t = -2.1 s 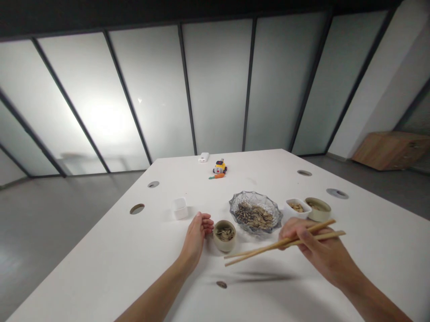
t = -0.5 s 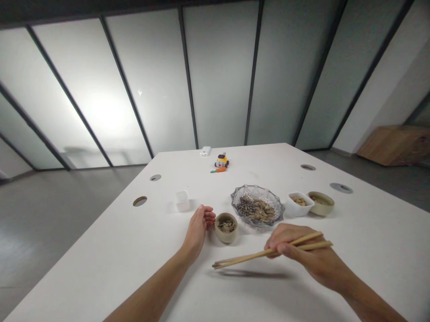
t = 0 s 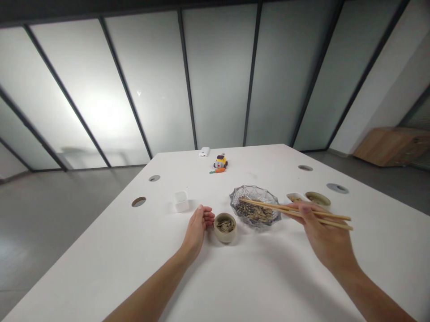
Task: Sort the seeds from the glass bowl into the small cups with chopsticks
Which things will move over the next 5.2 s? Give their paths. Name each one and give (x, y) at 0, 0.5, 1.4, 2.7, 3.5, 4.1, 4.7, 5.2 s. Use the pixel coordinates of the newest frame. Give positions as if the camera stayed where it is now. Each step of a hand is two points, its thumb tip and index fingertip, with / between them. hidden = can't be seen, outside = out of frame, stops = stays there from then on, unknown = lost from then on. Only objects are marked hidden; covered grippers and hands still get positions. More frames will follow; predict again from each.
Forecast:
pair of wooden chopsticks: (294, 211) (278, 211) (281, 212) (294, 207) (280, 210) (282, 206) (283, 211) (280, 211)
right hand: (301, 204)/(288, 205) (276, 209)/(272, 210) (280, 210)/(276, 212) (303, 196)/(298, 203) (279, 207)/(275, 209) (300, 197)/(296, 201) (281, 210)/(277, 209) (277, 210)/(273, 211)

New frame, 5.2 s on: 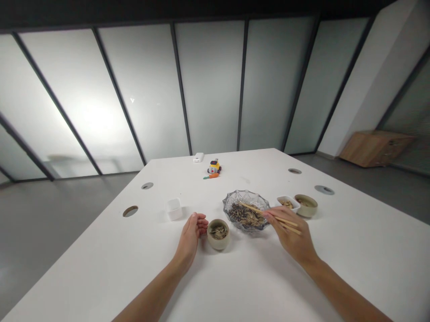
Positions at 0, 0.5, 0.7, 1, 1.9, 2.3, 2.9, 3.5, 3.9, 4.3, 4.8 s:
pair of wooden chopsticks: (269, 215) (279, 207) (272, 215) (287, 211) (279, 211) (270, 212) (284, 211) (277, 219) (278, 221) (281, 219) (290, 219)
right hand: (266, 214)/(263, 215) (289, 201)/(287, 205) (284, 205)/(279, 211) (288, 204)/(282, 207) (282, 204)/(276, 207) (284, 204)/(283, 204) (292, 200)/(283, 206) (277, 214)/(270, 217) (276, 214)/(270, 218) (279, 212)/(274, 218) (288, 210)/(281, 217)

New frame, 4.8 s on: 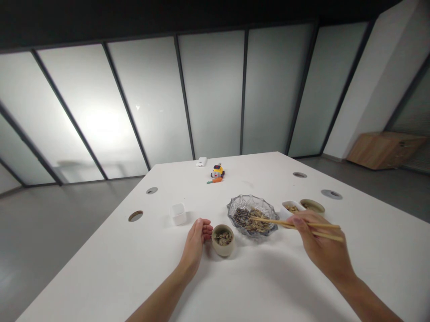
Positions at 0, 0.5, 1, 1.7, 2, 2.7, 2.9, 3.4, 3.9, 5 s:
pair of wooden chopsticks: (296, 225) (286, 227) (287, 225) (282, 221) (290, 218) (279, 225) (276, 229) (280, 225) (277, 229) (280, 228)
right hand: (294, 216)/(286, 223) (283, 222)/(279, 226) (285, 219)/(280, 223) (295, 206)/(290, 213) (293, 210)/(286, 213) (278, 221)/(272, 224) (272, 225)/(268, 229) (280, 220)/(274, 224) (273, 226)/(269, 230) (293, 216)/(283, 223)

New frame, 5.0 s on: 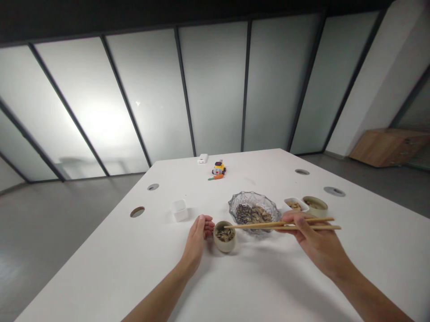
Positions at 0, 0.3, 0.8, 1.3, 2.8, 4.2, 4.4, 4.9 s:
pair of wooden chopsticks: (284, 225) (293, 219) (290, 221) (301, 211) (290, 216) (279, 217) (277, 224) (299, 217)
right hand: (298, 213)/(286, 220) (291, 217)/(287, 219) (286, 219)/(282, 220) (312, 200)/(301, 208) (288, 212)/(282, 215) (298, 207)/(296, 209) (291, 210)/(288, 216) (296, 211)/(291, 214)

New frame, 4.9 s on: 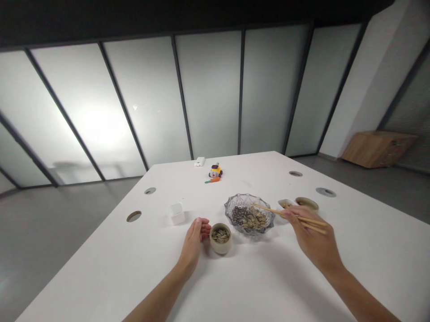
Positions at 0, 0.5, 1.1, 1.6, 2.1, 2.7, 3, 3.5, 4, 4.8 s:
pair of wooden chopsticks: (289, 216) (278, 221) (287, 211) (279, 214) (286, 214) (283, 219) (287, 217) (281, 218) (278, 220) (281, 214)
right hand: (286, 211)/(282, 214) (272, 219)/(272, 220) (295, 203)/(293, 208) (295, 203)/(295, 206) (300, 205)/(290, 212) (280, 215)/(277, 218) (282, 214)/(280, 215) (278, 215)/(275, 218) (274, 218)/(271, 220) (291, 206)/(287, 211)

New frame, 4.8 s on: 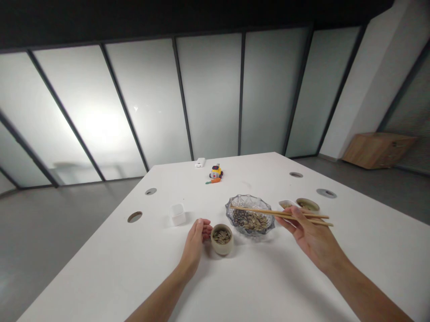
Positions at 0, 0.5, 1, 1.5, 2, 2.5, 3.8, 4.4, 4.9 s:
pair of wooden chopsticks: (282, 215) (293, 220) (284, 225) (280, 224) (284, 220) (279, 218) (286, 221) (285, 224) (286, 219)
right hand: (293, 207)/(289, 212) (290, 212)/(285, 217) (276, 223)/(274, 228) (275, 225)/(272, 226) (281, 217)/(278, 219) (290, 206)/(288, 211) (282, 217)/(280, 220) (280, 217)/(277, 222) (293, 210)/(288, 214)

